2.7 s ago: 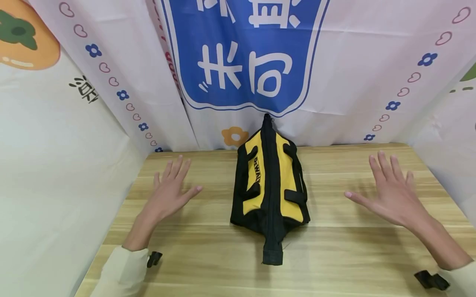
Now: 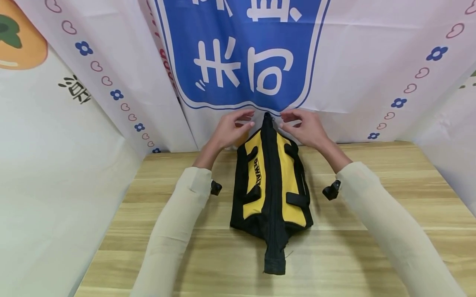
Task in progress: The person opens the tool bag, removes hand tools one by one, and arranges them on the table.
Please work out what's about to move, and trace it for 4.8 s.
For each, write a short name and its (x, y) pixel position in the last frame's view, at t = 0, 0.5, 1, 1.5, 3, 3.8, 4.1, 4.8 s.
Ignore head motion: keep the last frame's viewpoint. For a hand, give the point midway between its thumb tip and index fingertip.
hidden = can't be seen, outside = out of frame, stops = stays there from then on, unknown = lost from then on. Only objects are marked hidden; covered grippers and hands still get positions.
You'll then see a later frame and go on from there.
left hand: (248, 118) (255, 116) (256, 116) (257, 118) stops
right hand: (274, 121) (269, 119) (266, 118) (265, 117) (264, 122) (269, 120) (266, 120) (264, 119)

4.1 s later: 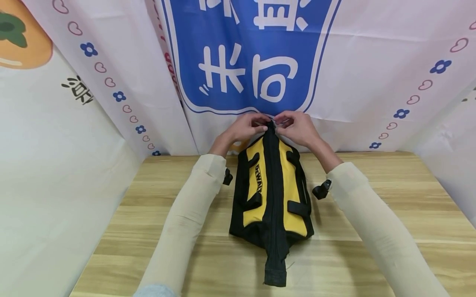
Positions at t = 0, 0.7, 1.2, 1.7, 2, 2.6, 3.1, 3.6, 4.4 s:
right hand: (269, 126) (267, 125) (268, 127) (268, 125) (268, 125) (268, 127) (267, 129) (268, 140) (270, 157)

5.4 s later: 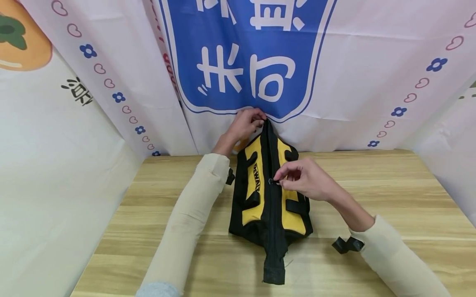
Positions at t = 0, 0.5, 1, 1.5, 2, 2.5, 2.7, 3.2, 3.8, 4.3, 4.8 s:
left hand: (257, 121) (257, 121) (258, 121) (258, 121) (258, 121) (258, 122) (258, 123) (258, 123) (260, 143) (260, 155) (263, 154)
right hand: (272, 184) (276, 205) (277, 222) (276, 227) (276, 228) (276, 231) (276, 233) (276, 224) (272, 177) (269, 173) (266, 173)

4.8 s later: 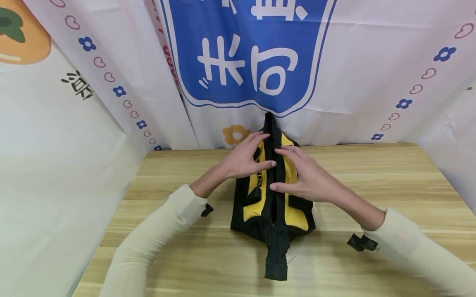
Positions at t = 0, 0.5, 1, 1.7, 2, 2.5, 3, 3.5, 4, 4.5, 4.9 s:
left hand: (265, 148) (256, 156) (259, 169) (251, 162) (252, 160) (229, 161) (213, 160) (229, 159) (234, 158) stops
right hand: (268, 167) (277, 173) (278, 177) (284, 171) (282, 169) (303, 161) (314, 162) (297, 163) (293, 163) (291, 153) (276, 147)

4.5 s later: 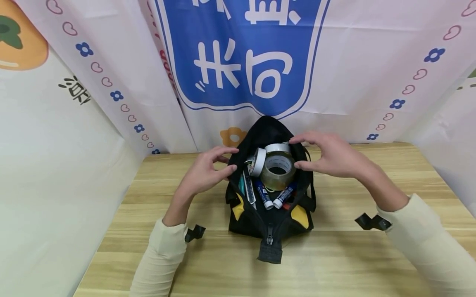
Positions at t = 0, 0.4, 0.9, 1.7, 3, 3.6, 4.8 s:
white tape roll: (257, 163) (257, 163) (257, 163) (255, 161) (258, 160) (265, 152) (324, 132)
right hand: (287, 153) (272, 148) (258, 147) (247, 156) (253, 161) (263, 155) (327, 140)

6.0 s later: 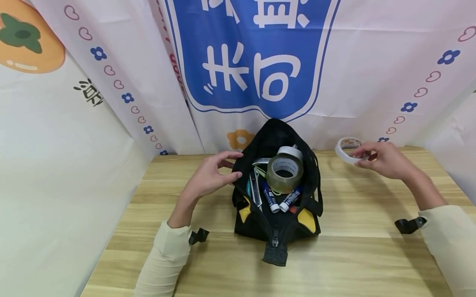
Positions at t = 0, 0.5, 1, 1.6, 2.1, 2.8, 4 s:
white tape roll: (352, 151) (346, 158) (344, 163) stops
right hand: (347, 161) (343, 167) (340, 172) (340, 170) (333, 156) (312, 137) (273, 134)

